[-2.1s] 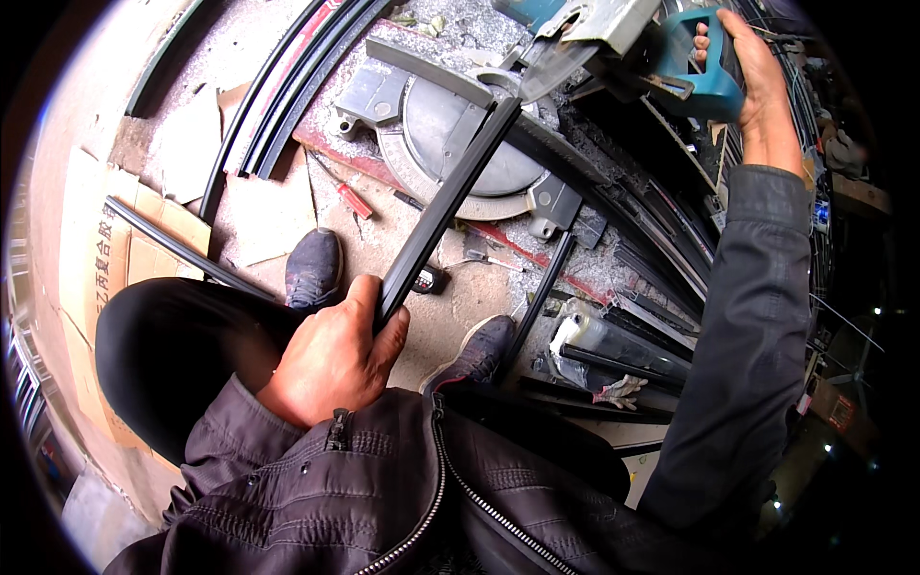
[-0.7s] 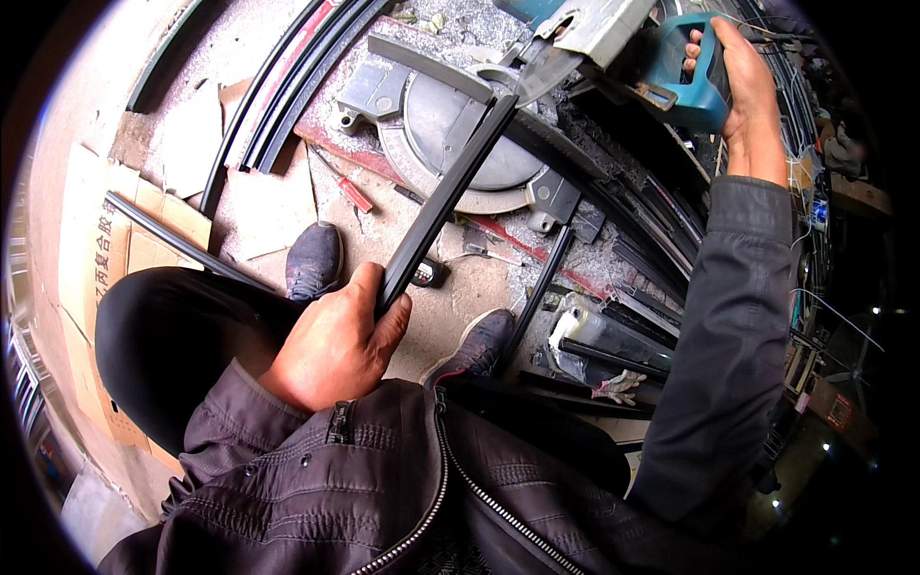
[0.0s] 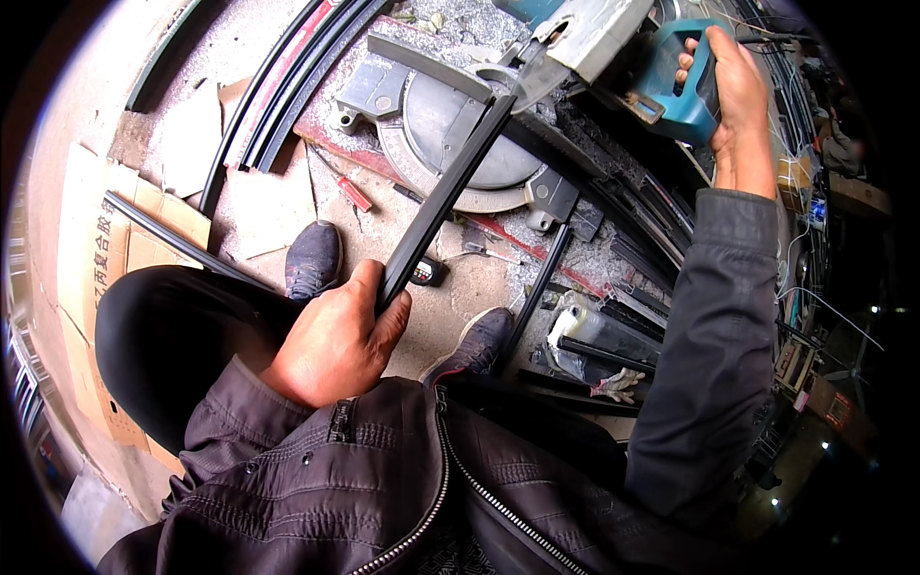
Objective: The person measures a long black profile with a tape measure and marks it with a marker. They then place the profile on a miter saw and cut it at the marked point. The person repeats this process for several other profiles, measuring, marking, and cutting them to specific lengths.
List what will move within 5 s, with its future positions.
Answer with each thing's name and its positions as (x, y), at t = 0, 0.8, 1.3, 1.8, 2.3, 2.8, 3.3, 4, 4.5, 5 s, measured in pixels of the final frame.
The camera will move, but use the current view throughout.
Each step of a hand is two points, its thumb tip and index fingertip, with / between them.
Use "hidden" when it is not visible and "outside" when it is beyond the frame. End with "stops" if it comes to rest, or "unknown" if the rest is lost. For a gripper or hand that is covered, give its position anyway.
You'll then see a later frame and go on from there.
black profile strip: (402, 264) (403, 257) (367, 245) (90, 174) (120, 123) (207, 158) (227, 162) (221, 155) stops
black profile strip: (528, 312) (528, 312) (528, 312) (528, 312) (528, 312) (528, 312) (528, 312) (528, 312) (528, 312) (510, 329)
miter saw with teal handle: (591, 43) (586, 48) (598, 41) (598, 29) (583, 28) (591, 35) (601, 37) (618, 21) (612, 17) (612, 17)
left hand: (407, 302)/(377, 299) (402, 297)/(374, 290) (373, 286)/(348, 287) (128, 207)/(161, 203) (140, 104)/(135, 113) (217, 140)/(209, 154) (234, 148)/(219, 160) (190, 214)/(201, 212) (159, 197)/(173, 183) (370, 324)/(367, 294)
right hand: (709, 27)/(694, 36) (704, 37)/(695, 42) (700, 32)/(691, 33) (695, 18)/(689, 31) (705, 24)/(693, 33) (727, 41)/(712, 44) (737, 43)/(724, 48) (729, 38)/(708, 37) (529, 319)/(537, 320) (485, 346)/(503, 344)

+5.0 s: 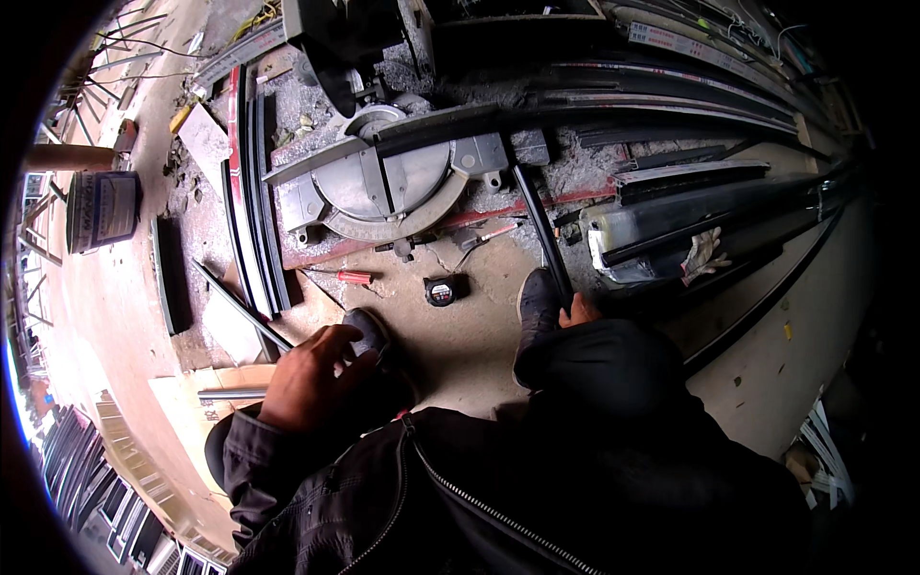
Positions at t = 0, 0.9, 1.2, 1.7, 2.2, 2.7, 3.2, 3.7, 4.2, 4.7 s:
black profile strip: (562, 283) (709, 302) (596, 378) (417, 357) (431, 323) (436, 312) (443, 307) (424, 311) (426, 320) (459, 330)
left hand: (368, 361)/(358, 342) (495, 358)/(479, 327) (511, 321)/(514, 318) (483, 300)/(497, 330) (493, 288)/(520, 315) (494, 286)/(520, 315) (492, 279)/(518, 309) (479, 282)/(508, 297) (472, 284)/(500, 303) (478, 283)/(516, 301)
right hand: (559, 312)/(576, 298) (704, 294)/(690, 282) (623, 354)/(613, 337) (497, 397)/(513, 395) (530, 400)/(516, 369) (553, 383)/(535, 356) (557, 382)/(542, 353) (539, 390)/(525, 356) (536, 385)/(522, 356) (506, 381)/(516, 369)

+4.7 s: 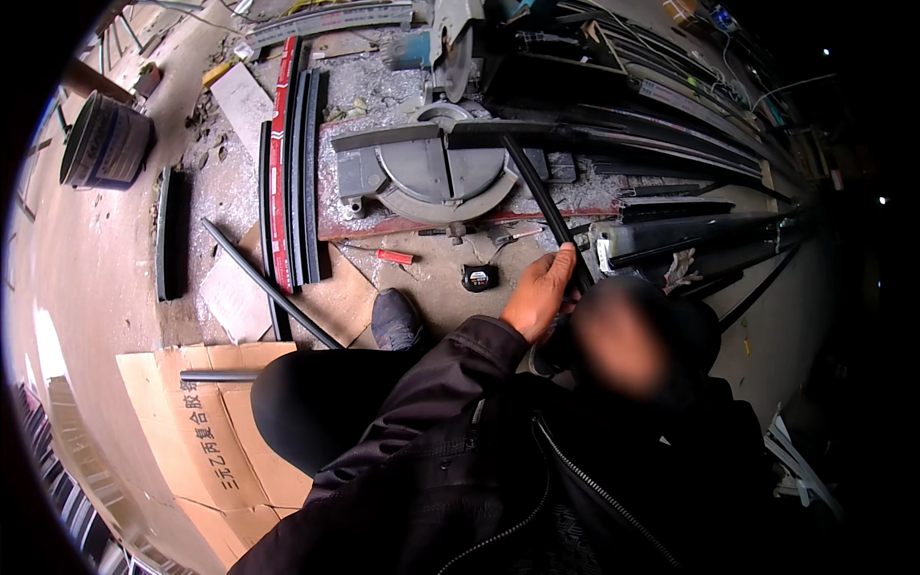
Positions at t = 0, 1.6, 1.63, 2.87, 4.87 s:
black profile strip: (575, 262) (632, 296) (619, 298) (531, 259) (513, 227)
miter saw with teal handle: (463, 32) (463, 32) (463, 32) (448, 54) (449, 33)
left hand: (562, 243)/(574, 266) (583, 249)/(588, 269) (581, 247)/(587, 269) (528, 228)/(550, 252) (521, 201)/(541, 230)
right hand: (578, 323)/(578, 319) (631, 327)/(630, 329) (621, 336)/(622, 339) outside outside

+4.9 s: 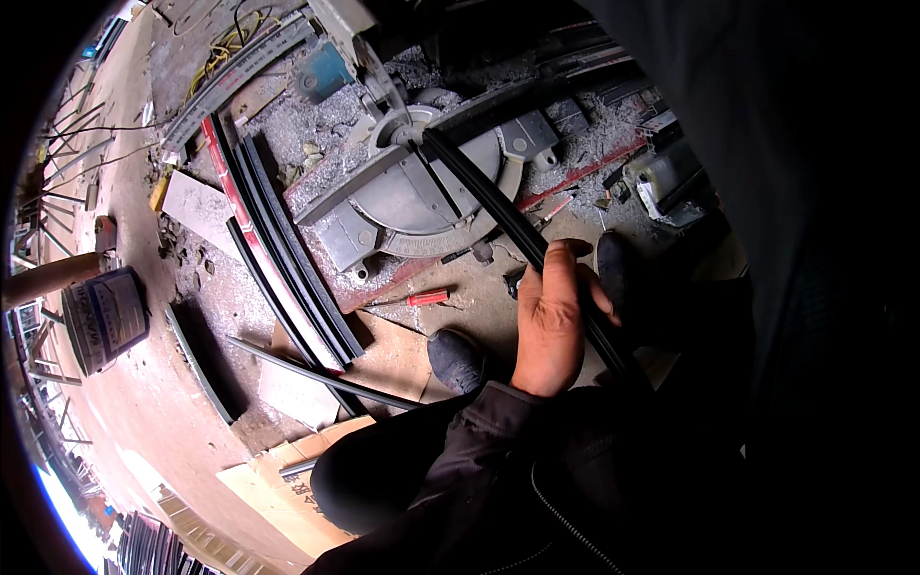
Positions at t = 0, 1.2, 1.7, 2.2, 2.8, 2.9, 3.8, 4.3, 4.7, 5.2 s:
miter saw with teal handle: (352, 32) (363, 28) (361, 31) (365, 31) (360, 35) (365, 33) (364, 37) (365, 39) stops

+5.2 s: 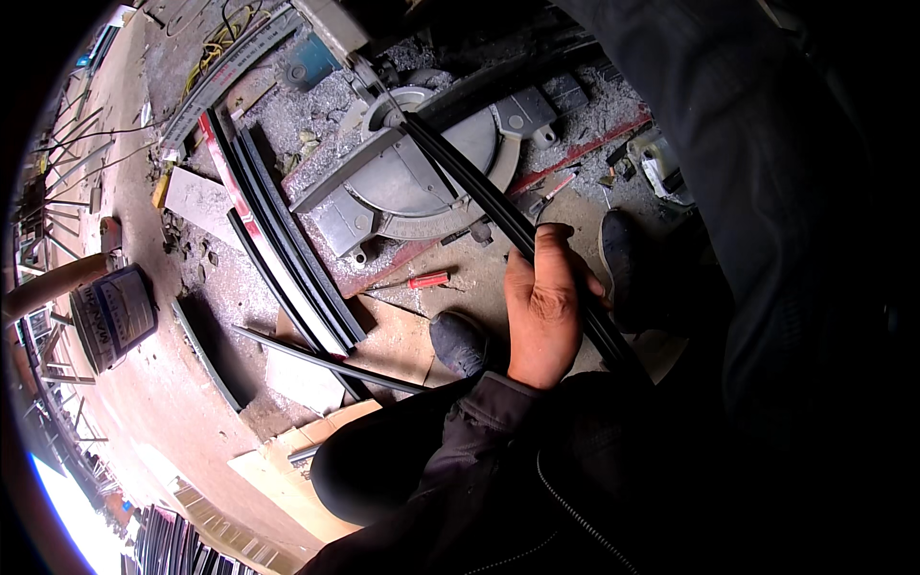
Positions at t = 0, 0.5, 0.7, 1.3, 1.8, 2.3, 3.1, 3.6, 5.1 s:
black profile strip: (543, 259) (544, 260) (543, 261) (544, 261) (544, 257) (554, 253) (591, 279) (505, 339) (251, 362)
miter saw with teal handle: (342, 30) (346, 34) (348, 36) (353, 40) (351, 48) (356, 47) (347, 43) (357, 18) (344, 3)
left hand: (548, 223)/(576, 234) (548, 224)/(574, 236) (546, 223)/(570, 235) (542, 219)/(565, 228) (540, 214)/(561, 223) (543, 208)/(566, 214) (600, 254)/(613, 264) (497, 305)/(527, 304) (260, 335)/(276, 337)
right hand: outside outside outside outside outside outside outside outside (545, 384)/(530, 353)

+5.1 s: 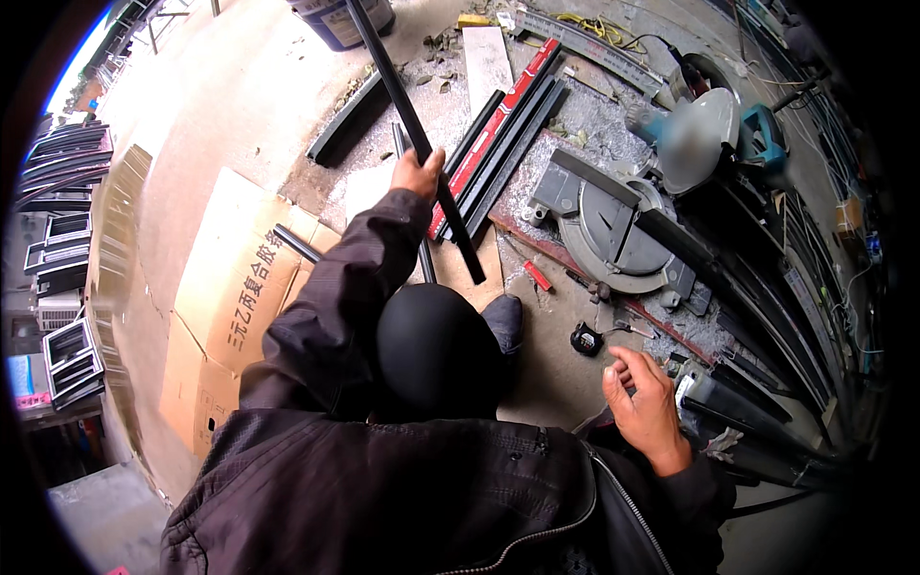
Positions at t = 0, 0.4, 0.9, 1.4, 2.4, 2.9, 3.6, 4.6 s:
black profile strip: (423, 148) (437, 206) stops
black profile strip: (309, 254) (309, 254) (309, 254) (348, 292) (325, 291) (314, 246) (812, 321) (795, 396)
left hand: (442, 150)/(437, 166) (450, 216)/(440, 227) (416, 214)/(406, 223) (357, 294)/(358, 309) (333, 289)/(334, 296) (292, 241)/(302, 242) (479, 81)/(509, 92) (654, 305)/(642, 308)
right hand: (608, 372)/(616, 349) (606, 373)/(609, 356) (600, 373)/(602, 357) (599, 377)/(600, 360) (600, 382)/(602, 364) (598, 385)/(600, 366) (655, 370)/(671, 318) (841, 435)/(853, 413)

